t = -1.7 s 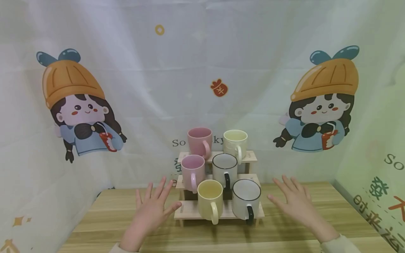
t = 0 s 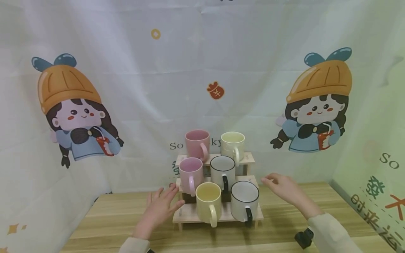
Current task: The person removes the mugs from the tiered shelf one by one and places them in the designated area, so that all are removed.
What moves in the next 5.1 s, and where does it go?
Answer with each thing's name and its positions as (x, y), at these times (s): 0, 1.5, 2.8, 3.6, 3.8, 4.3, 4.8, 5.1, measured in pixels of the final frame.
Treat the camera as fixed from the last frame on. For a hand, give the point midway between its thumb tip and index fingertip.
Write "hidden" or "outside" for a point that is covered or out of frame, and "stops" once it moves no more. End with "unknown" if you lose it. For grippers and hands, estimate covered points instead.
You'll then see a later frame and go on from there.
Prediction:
right hand: (254, 175) (243, 167) (231, 158) (233, 158) (236, 158) (234, 155) (236, 154) (238, 155)

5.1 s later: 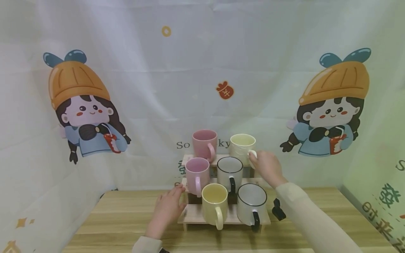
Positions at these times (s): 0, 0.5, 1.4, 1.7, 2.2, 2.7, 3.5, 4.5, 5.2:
cream textured mug: (242, 147) (246, 148) (269, 147) (275, 150) (280, 158) (279, 170) (275, 184) stops
right hand: (246, 156) (251, 156) (270, 156) (276, 158) (279, 167) (278, 177) (274, 188) (272, 191) (271, 195)

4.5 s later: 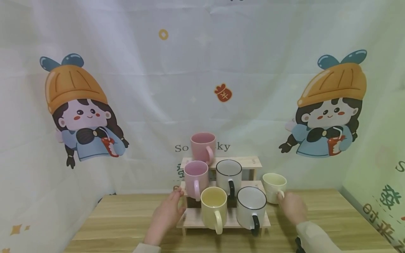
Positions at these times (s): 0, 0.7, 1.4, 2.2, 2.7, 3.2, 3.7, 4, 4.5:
right hand: (272, 193) (271, 198) (269, 196) (270, 191) (264, 185) (259, 178) (254, 172) (250, 171) (245, 166)

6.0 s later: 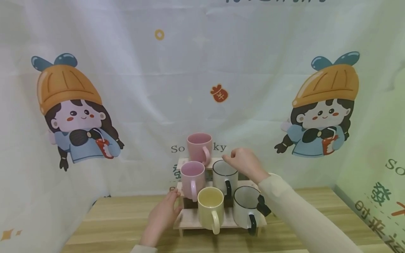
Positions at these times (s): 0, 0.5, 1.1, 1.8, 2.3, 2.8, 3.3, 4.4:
right hand: (222, 159) (215, 156) (205, 152) (197, 154) (197, 153) (199, 152) (201, 151) (205, 146)

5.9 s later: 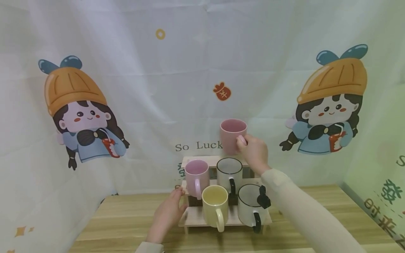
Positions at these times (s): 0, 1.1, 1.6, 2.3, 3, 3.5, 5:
dusty rose pink mug: (233, 136) (258, 141) (271, 145) (284, 151) (301, 161) (302, 169) (301, 185)
right hand: (233, 142) (257, 147) (270, 150) (281, 156) (295, 165) (298, 171) (297, 182)

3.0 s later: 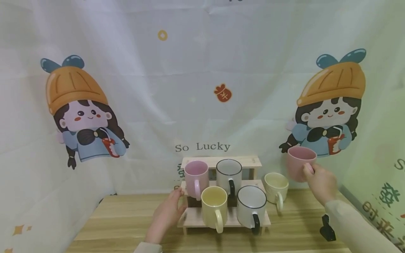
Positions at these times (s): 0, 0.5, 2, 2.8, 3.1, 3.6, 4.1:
dusty rose pink mug: (301, 163) (301, 170) (300, 186) (299, 184) stops
right hand: (295, 167) (297, 173) (296, 183) (292, 186) (293, 183) (294, 179) (283, 183)

